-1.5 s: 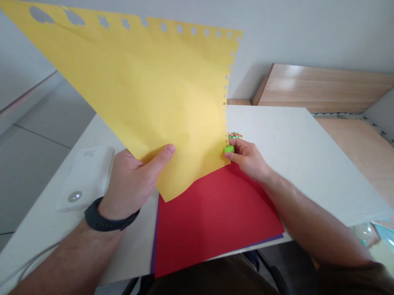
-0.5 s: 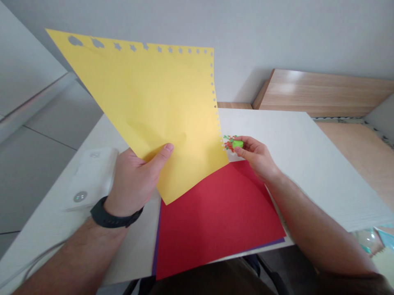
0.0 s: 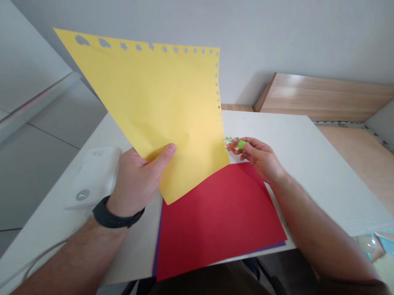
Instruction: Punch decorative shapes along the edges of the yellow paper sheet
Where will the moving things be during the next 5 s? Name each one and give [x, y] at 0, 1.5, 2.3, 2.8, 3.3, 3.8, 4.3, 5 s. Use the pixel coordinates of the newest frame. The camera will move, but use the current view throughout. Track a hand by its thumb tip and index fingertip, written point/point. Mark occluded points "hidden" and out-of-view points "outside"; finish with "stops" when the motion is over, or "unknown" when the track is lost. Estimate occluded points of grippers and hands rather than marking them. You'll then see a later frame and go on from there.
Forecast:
yellow paper sheet: [161, 112] [150, 86] stops
green craft punch: [241, 145] [246, 142] [251, 140] [251, 141] [248, 141] [247, 141] [246, 142] [250, 141]
left hand: [178, 147]/[173, 133] [173, 144]/[165, 127] stops
right hand: [243, 144]/[239, 142] [243, 148]/[246, 139] [254, 136]/[249, 140] [256, 135]/[250, 144] [250, 139]/[247, 140] [247, 142]/[247, 137] [249, 141]/[246, 138] [255, 136]/[251, 142]

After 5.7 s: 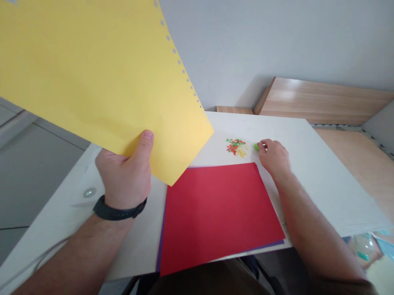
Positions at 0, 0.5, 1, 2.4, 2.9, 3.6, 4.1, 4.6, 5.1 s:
yellow paper sheet: [111, 78] hidden hidden [147, 111] [166, 122] [167, 120] [171, 119] [171, 119] [173, 116]
purple craft punch: hidden hidden hidden [239, 155] [239, 151] [237, 154] [233, 158] stops
right hand: [260, 144]/[260, 143] [253, 146]/[255, 139] [188, 163]/[192, 154] [243, 156]/[243, 150] [242, 153]/[239, 147] [238, 156]/[234, 149] [234, 160]/[231, 152] [232, 163]/[229, 157] [232, 164]/[229, 157]

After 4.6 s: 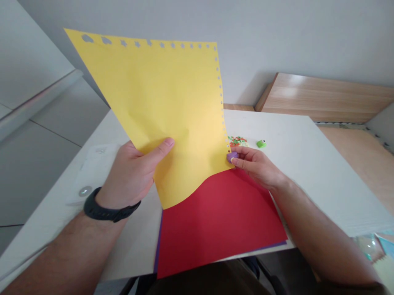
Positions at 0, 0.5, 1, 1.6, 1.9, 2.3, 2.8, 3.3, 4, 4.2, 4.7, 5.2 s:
yellow paper sheet: [167, 112] [170, 109] [168, 107] [168, 105] [168, 103] [168, 102] [168, 101] [169, 99] [167, 98] [167, 100] [162, 100] [157, 101]
purple craft punch: [232, 157] [232, 157] [231, 158] [231, 158] [231, 157] [231, 157] [230, 157] [230, 157] [230, 156] [229, 156] [230, 155] [238, 148]
right hand: [232, 161]/[229, 154] [232, 161]/[229, 155] [230, 164]/[228, 156] [228, 164]/[228, 155] [229, 163]/[228, 156] [229, 163]/[228, 156] [226, 163]/[227, 156] [225, 162]/[228, 158] [226, 162]/[227, 156] [225, 163]/[226, 157] [226, 159]/[227, 153] [236, 149]/[235, 144]

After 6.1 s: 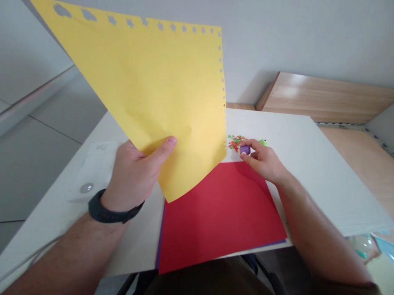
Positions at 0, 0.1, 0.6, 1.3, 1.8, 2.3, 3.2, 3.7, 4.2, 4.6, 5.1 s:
yellow paper sheet: [160, 98] [160, 98] [160, 97] [158, 98] [157, 96] [157, 97] [156, 96] [147, 90] [70, 69] outside outside
green craft punch: [263, 143] [263, 143] [263, 143] [263, 143] [263, 143] [264, 139] [266, 134] [269, 137] stops
purple craft punch: [245, 150] [246, 150] [254, 145] [273, 144] [273, 143] [271, 143] [267, 142] [276, 141] stops
left hand: [181, 140]/[174, 122] [180, 140]/[175, 123] [180, 140]/[175, 123] [178, 140]/[171, 121] [178, 140]/[171, 124] [178, 140]/[172, 124] [178, 140]/[170, 124] [175, 136]/[162, 115] [138, 127]/[114, 106] [86, 124]/[59, 110] [58, 123]/[36, 110]
right hand: [242, 156]/[240, 148] [242, 156]/[240, 147] [248, 148]/[249, 142] [268, 145]/[269, 142] [265, 140]/[267, 135] unknown

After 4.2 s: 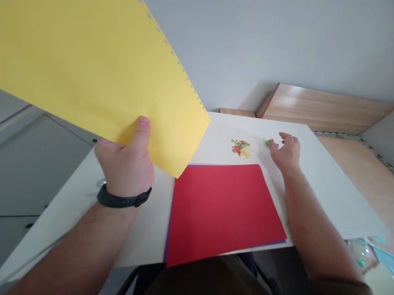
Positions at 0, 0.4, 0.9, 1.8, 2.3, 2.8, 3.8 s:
yellow paper sheet: [114, 74] [27, 73] outside [32, 62] [123, 76] [166, 91] [180, 101]
green craft punch: hidden [184, 136] [184, 136] [194, 137] [232, 154] [239, 146] [240, 146]
left hand: [157, 122]/[139, 104] [116, 117]/[96, 105] [93, 115]/[76, 105] [117, 114]/[103, 105] [159, 118]/[144, 99] [180, 128]/[172, 110] [187, 132]/[181, 112]
right hand: [272, 142]/[279, 134] [226, 157]/[226, 146] [185, 144]/[187, 133] [195, 141]/[197, 136] [233, 142]/[229, 148] [241, 143]/[238, 141] [241, 148]/[238, 141]

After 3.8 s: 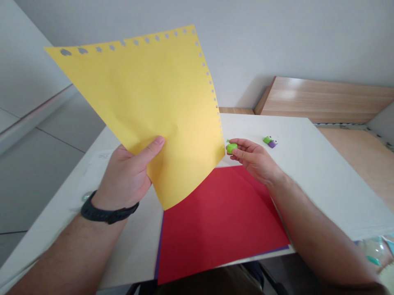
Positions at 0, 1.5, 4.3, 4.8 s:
green craft punch: [231, 148] [228, 154] stops
left hand: [169, 140]/[162, 118] [169, 141]/[163, 122] [174, 145]/[168, 128] [173, 144]/[168, 130]
right hand: [233, 151]/[231, 142] [229, 160]/[228, 151] [222, 162]/[223, 156] [223, 161]/[223, 155]

